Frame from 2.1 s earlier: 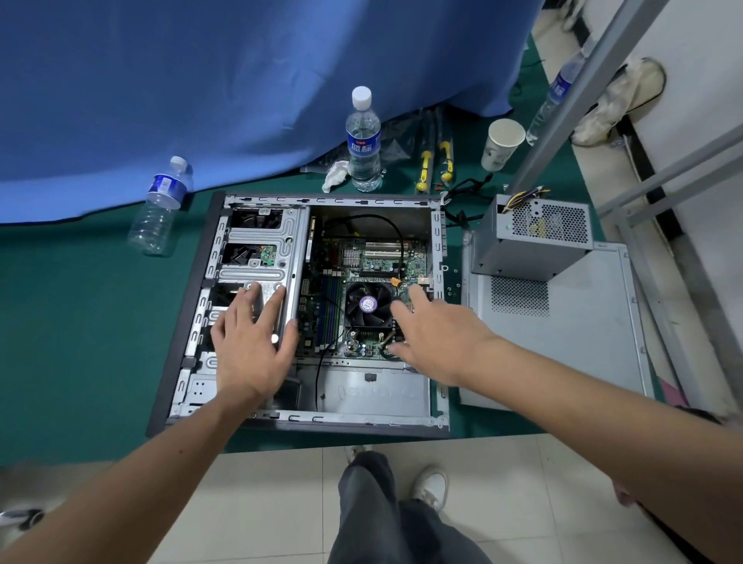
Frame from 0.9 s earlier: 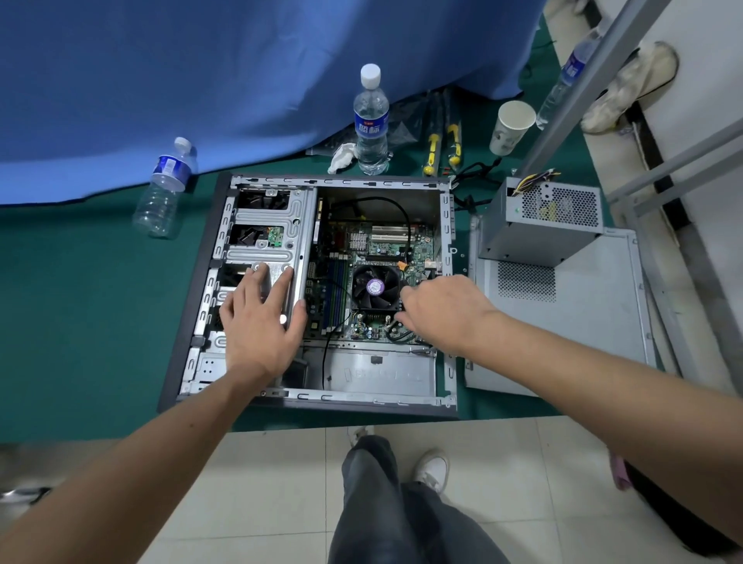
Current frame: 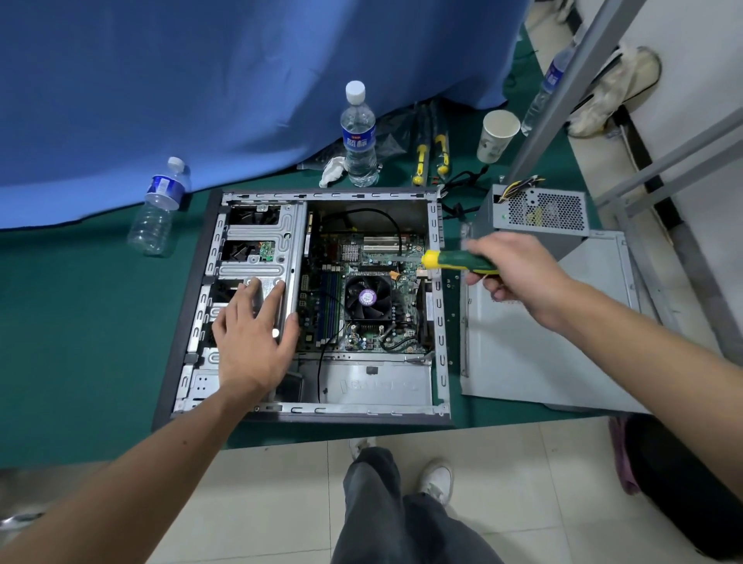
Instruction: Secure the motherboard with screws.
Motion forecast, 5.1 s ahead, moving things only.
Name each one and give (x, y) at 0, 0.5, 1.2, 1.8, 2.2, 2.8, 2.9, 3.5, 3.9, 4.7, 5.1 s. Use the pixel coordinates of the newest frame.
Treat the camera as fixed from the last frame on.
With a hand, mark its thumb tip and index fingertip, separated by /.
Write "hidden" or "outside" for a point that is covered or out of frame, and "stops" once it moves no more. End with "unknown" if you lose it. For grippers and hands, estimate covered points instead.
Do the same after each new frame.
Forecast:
green and yellow screwdriver: (434, 259) (488, 303) (473, 340) (469, 285) (404, 299) (408, 282) (418, 285) (424, 301) (427, 309) (405, 335) (383, 351)
small metal screw: hidden hidden hidden hidden (373, 316) (377, 299) (359, 292) (319, 276) (324, 292) hidden hidden
left hand: (289, 312)/(277, 285) (289, 314)/(278, 286) (288, 314)/(278, 286) (291, 313)/(281, 286) (349, 321)/(353, 306) (369, 307)/(376, 301) (359, 300)/(361, 292) (318, 284)/(317, 273) (321, 297)/(322, 289) (345, 356)/(350, 355) (337, 368)/(342, 360)
right hand: (467, 247)/(462, 256) (465, 336)/(473, 330) (461, 360)/(466, 369) (429, 305)/(431, 309) (371, 317)/(374, 325) (381, 294)/(389, 314) (393, 294)/(408, 321) (420, 307)/(441, 316) (432, 312)/(453, 317) (416, 337)/(414, 322) (386, 348)/(386, 343)

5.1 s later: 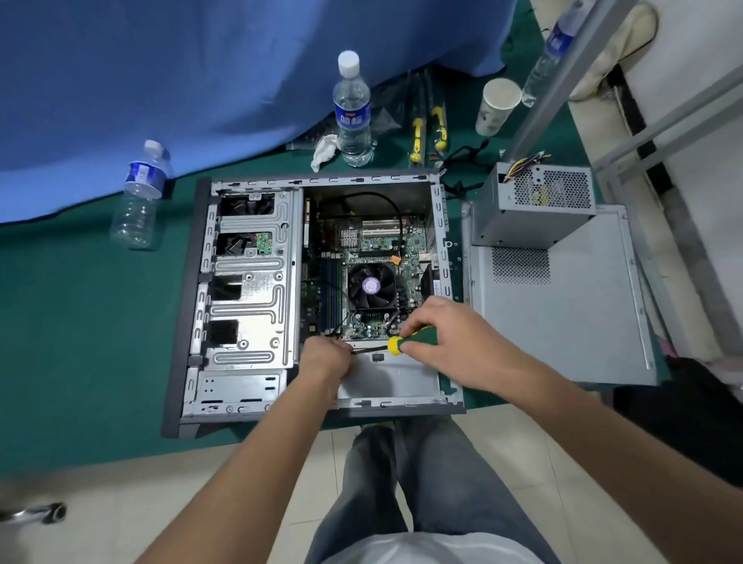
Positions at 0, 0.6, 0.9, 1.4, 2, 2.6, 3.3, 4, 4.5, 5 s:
green and yellow screwdriver: (395, 345) (372, 342) (369, 341) (358, 337) (346, 328) hidden hidden hidden hidden hidden
left hand: (344, 358)/(349, 351) (343, 348)/(342, 340) (348, 351)/(350, 344) (347, 357)/(347, 344) (346, 354)/(347, 344) (311, 373)/(340, 366) (275, 330)/(268, 295) stops
right hand: (397, 343)/(397, 337) (373, 342)/(375, 334) (368, 345)/(369, 335) (358, 337)/(359, 328) (360, 327)/(344, 320) (333, 317)/(329, 303) (322, 306)/(319, 297) (315, 311)/(322, 303) (321, 320)/(311, 303) (338, 315)/(312, 302)

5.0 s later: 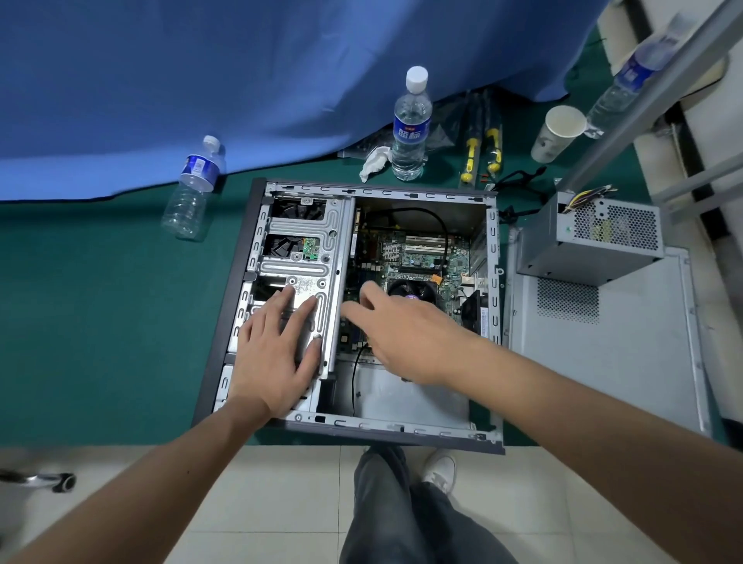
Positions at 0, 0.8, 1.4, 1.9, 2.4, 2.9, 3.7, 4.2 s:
right hand: (383, 332)/(357, 315) (376, 332)/(361, 307) (383, 337)/(374, 334) (372, 326)/(372, 325) (357, 319)/(374, 312) (370, 320)/(372, 313) (383, 322)/(380, 320) (380, 316)/(386, 321)

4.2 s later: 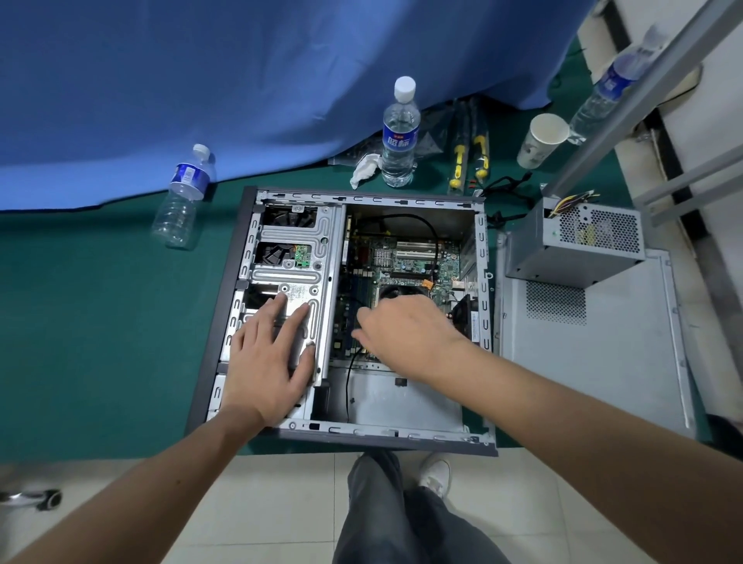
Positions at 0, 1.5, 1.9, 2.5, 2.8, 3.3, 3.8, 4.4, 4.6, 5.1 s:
green and yellow screwdriver: hidden (362, 355) (379, 345) (404, 330) (418, 322) (549, 321) (498, 349) (535, 306) (550, 270) (452, 259)
small metal screw: hidden hidden hidden hidden hidden hidden hidden (495, 322) (494, 287) (414, 275)
left hand: (307, 346)/(302, 307) (307, 345)/(300, 306) (306, 345)/(301, 307) (307, 344)/(301, 307) (307, 346)/(305, 306) (354, 299)/(336, 256) (351, 311)/(339, 263) (350, 308)/(340, 264) (355, 305)/(342, 260) (403, 290)/(410, 274)
right hand: (370, 321)/(377, 325) (393, 341)/(367, 333) (365, 327)/(384, 329) (361, 332)/(390, 344) (448, 317)/(449, 330) (517, 352)/(518, 349) (483, 364)/(489, 371) (503, 323)/(502, 320) (500, 290)/(504, 286) (414, 286)/(415, 292)

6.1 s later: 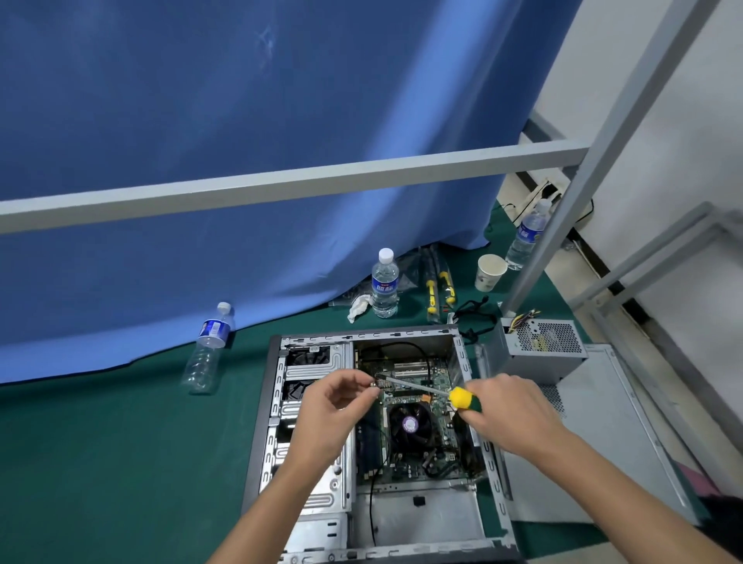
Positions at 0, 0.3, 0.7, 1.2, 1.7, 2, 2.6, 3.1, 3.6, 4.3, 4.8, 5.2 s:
green and yellow screwdriver: (460, 398) (462, 398) (464, 396) (448, 396) (441, 371) (438, 370) (423, 360) (410, 365) (402, 366) (385, 360) (374, 363) (373, 364)
small metal screw: (376, 384) (378, 381) (382, 389) (372, 400) (391, 402) hidden hidden hidden hidden hidden hidden hidden
left hand: (375, 394)/(373, 387) (377, 389)/(374, 381) (377, 393)/(379, 388) (364, 405)/(369, 401) (386, 412)/(386, 405) (397, 409)/(394, 399) (382, 404)/(386, 387) (373, 415)/(379, 393) (372, 414)/(375, 394) (381, 412)/(377, 392) (334, 429)/(329, 375) (312, 469)/(312, 375)
right hand: (457, 403)/(464, 404) (463, 400)/(464, 395) (474, 399)/(480, 399) (473, 406)/(462, 384) (462, 359)/(460, 349) (450, 362)/(451, 354) (429, 359)/(426, 351) (413, 369)/(412, 362) (404, 373)/(402, 366) (390, 364)/(385, 351) (376, 356)/(368, 349) (374, 349)/(365, 341)

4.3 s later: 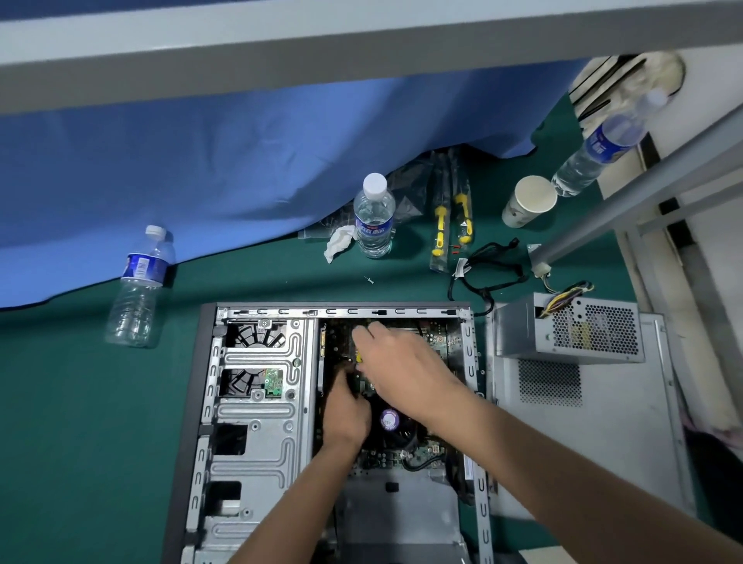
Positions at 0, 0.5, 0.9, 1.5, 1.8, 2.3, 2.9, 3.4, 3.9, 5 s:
green and yellow screwdriver: (360, 357) (342, 365) (342, 363) (336, 377) (335, 378) hidden hidden (342, 379) stops
left hand: (354, 400)/(353, 368) (284, 447)/(281, 372) (258, 486)/(259, 367) stops
right hand: (367, 362)/(361, 345) (346, 357)/(335, 343) (344, 346)/(333, 327) (332, 356)/(328, 341) (341, 362)/(320, 344) (347, 366)/(329, 344) (354, 369)/(334, 352) (364, 362)/(340, 350) (360, 367)/(342, 353) (357, 356)/(337, 350)

